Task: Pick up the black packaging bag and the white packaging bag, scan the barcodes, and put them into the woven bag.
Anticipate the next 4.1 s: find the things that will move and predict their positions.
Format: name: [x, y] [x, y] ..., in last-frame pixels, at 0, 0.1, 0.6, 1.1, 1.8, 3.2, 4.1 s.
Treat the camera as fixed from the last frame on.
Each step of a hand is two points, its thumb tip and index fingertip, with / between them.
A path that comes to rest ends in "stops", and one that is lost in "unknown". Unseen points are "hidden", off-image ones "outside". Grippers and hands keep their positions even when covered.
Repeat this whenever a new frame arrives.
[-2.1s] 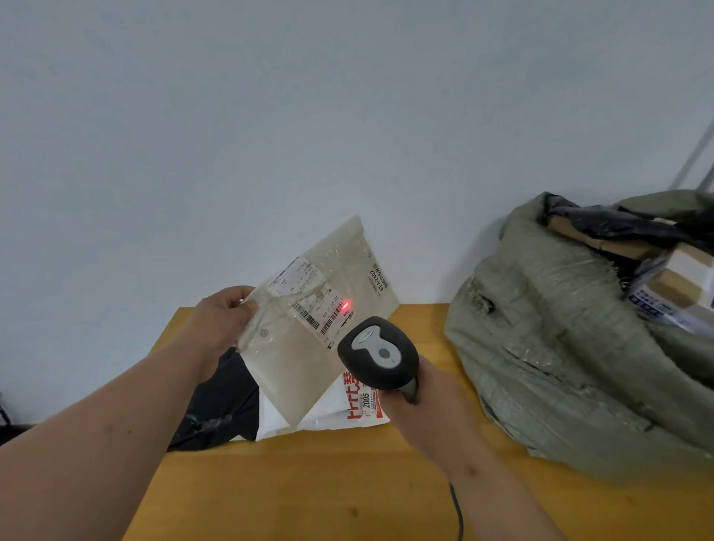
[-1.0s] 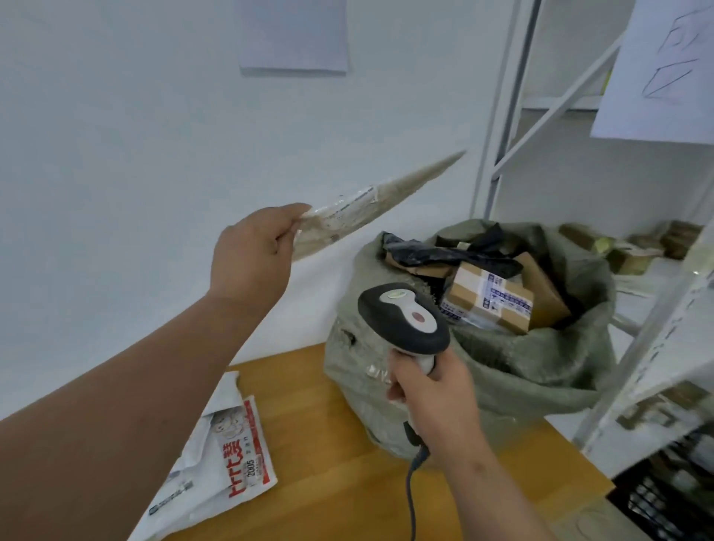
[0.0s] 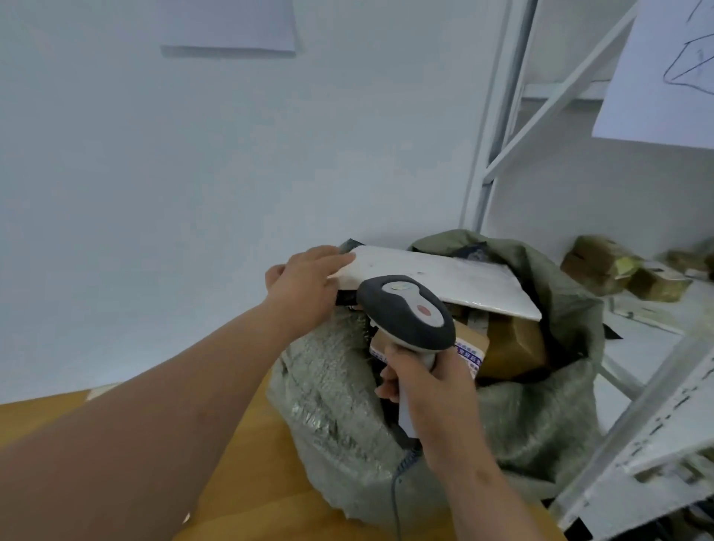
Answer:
handheld barcode scanner: [409, 337] [381, 341] [122, 447] [86, 438] [139, 431] outside outside
large cream padded mailer: [437, 280] [430, 267] stops
small white labeled bag: [119, 459] [119, 459] [119, 459] [119, 459] [102, 474] outside outside
left hand: [325, 272]/[352, 248] [297, 275]/[318, 252] [31, 438]/[55, 410] outside [84, 474]/[45, 475] outside outside
right hand: [387, 346]/[387, 339] [360, 350]/[362, 347] [100, 462]/[104, 464] [68, 449]/[74, 453] [128, 441]/[131, 444] outside outside

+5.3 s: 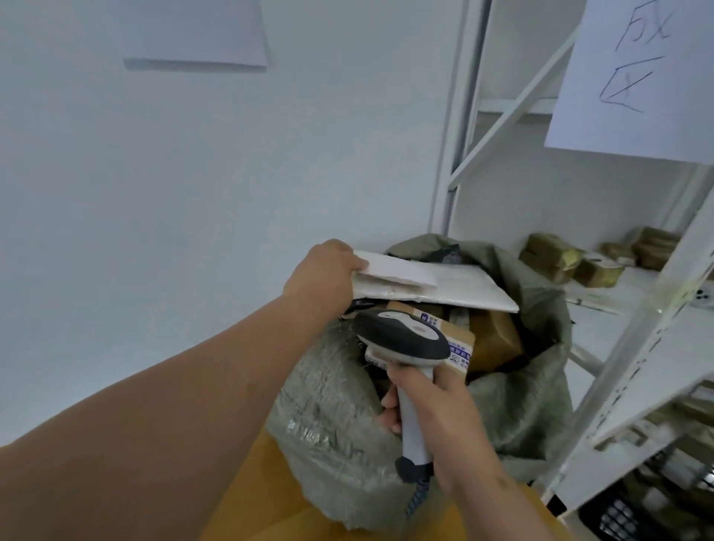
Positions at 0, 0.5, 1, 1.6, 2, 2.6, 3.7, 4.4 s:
handheld barcode scanner: [407, 363] [425, 360] [245, 448] outside [88, 496] [97, 488] outside outside
white padded bag with cream flap: outside outside outside outside outside [15, 537] outside outside
left hand: [343, 273]/[364, 257] [319, 292]/[335, 264] [112, 456]/[118, 422] outside outside outside outside outside
right hand: [388, 363]/[387, 372] [407, 365]/[406, 367] [222, 460]/[227, 472] outside [69, 509]/[73, 516] [81, 501]/[84, 508] outside outside

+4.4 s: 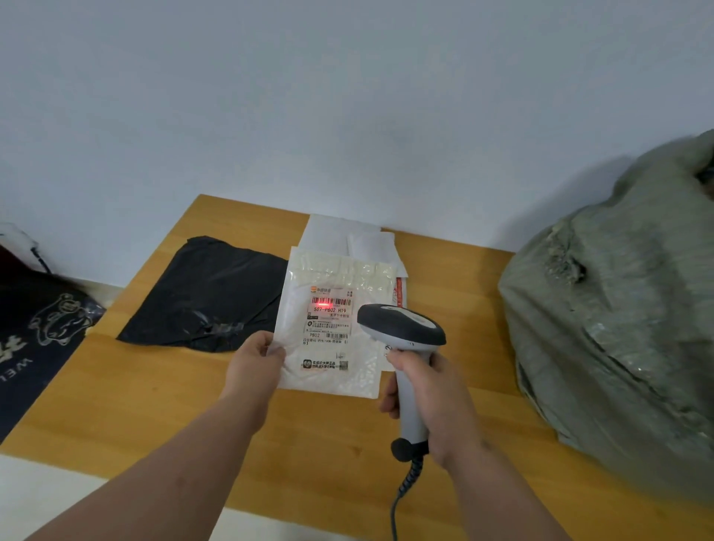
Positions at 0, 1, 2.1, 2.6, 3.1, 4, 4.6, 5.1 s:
handheld barcode scanner: [407, 355] [449, 399] outside outside outside [462, 330] [427, 270] [433, 274]
white padded bag with cream flap: [334, 323] [350, 326] outside outside outside stops
left hand: [279, 346]/[289, 348] [280, 357]/[293, 358] outside outside outside [307, 326]/[297, 295] [349, 269]/[343, 250] [381, 284]/[376, 247]
right hand: [387, 358]/[384, 369] [421, 401]/[416, 403] outside outside outside [438, 327]/[437, 339] [408, 265]/[408, 273] [420, 274]/[420, 277]

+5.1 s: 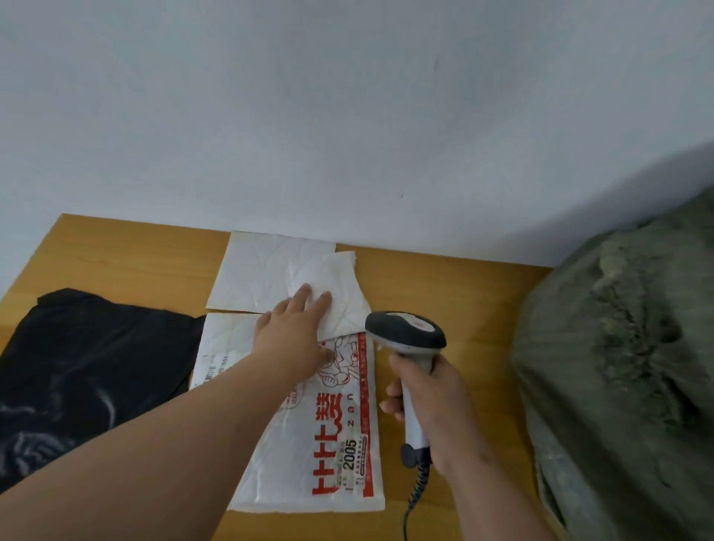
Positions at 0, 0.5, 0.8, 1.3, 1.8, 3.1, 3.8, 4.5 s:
handheld barcode scanner: [411, 357] [414, 369] [385, 409] outside hidden hidden hidden hidden
small white bag with blue sticker: [331, 293] [304, 274] [264, 302] [103, 507] outside hidden hidden hidden
left hand: [336, 346]/[327, 286] [280, 292]/[284, 300] [222, 329]/[233, 328] [64, 495]/[85, 495] outside unknown
right hand: [389, 358]/[390, 363] [390, 366]/[388, 373] [356, 411]/[356, 440] outside unknown

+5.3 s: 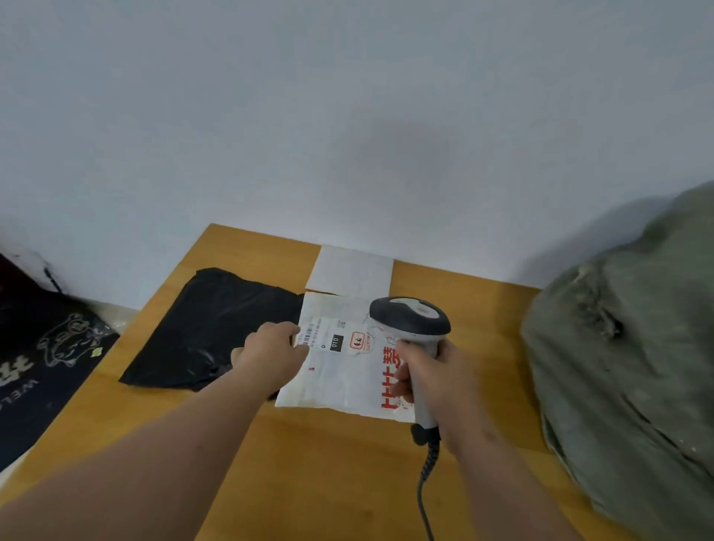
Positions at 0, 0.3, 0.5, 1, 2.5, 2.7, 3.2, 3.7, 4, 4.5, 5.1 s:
handheld barcode scanner: [415, 342] [398, 327] [390, 330] [376, 327] [352, 446] [391, 481] outside outside outside outside outside
white bag with red print: [351, 359] [346, 370] [349, 373] [345, 373] [320, 377] [332, 378] [439, 302] outside outside outside outside
left hand: [305, 344]/[299, 326] [321, 347]/[291, 335] [324, 353]/[295, 343] [296, 309]/[311, 303] [257, 311]/[290, 297] [280, 323]/[312, 303] [392, 344]/[438, 335] unknown
right hand: [396, 344]/[398, 349] [383, 326]/[383, 331] [377, 329]/[378, 338] [364, 330]/[365, 336] [334, 472]/[332, 479] [376, 512]/[371, 524] outside outside outside outside outside

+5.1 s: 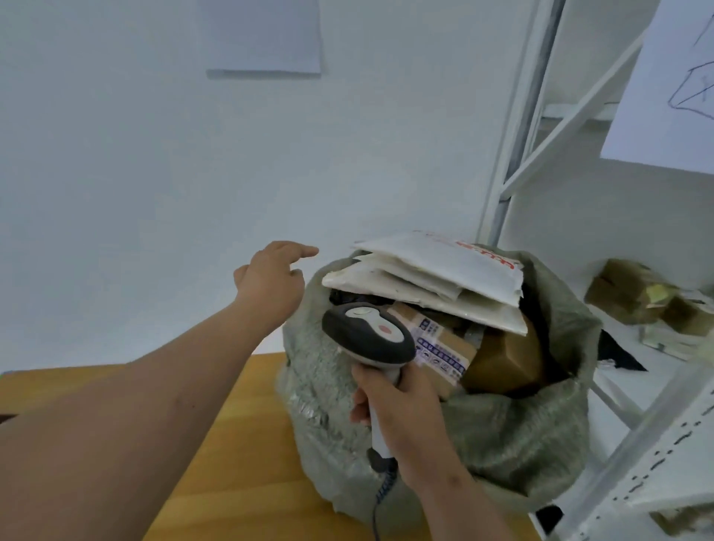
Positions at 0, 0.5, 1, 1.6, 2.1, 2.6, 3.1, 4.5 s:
handheld barcode scanner: [374, 358] [131, 413] [15, 444] [48, 415] [25, 435] outside outside outside
left hand: [286, 267]/[314, 247] [41, 405]/[62, 383] outside outside outside outside outside outside
right hand: [354, 367]/[355, 355] [110, 423]/[115, 432] outside [32, 421]/[37, 429] [7, 442]/[13, 449] outside outside outside

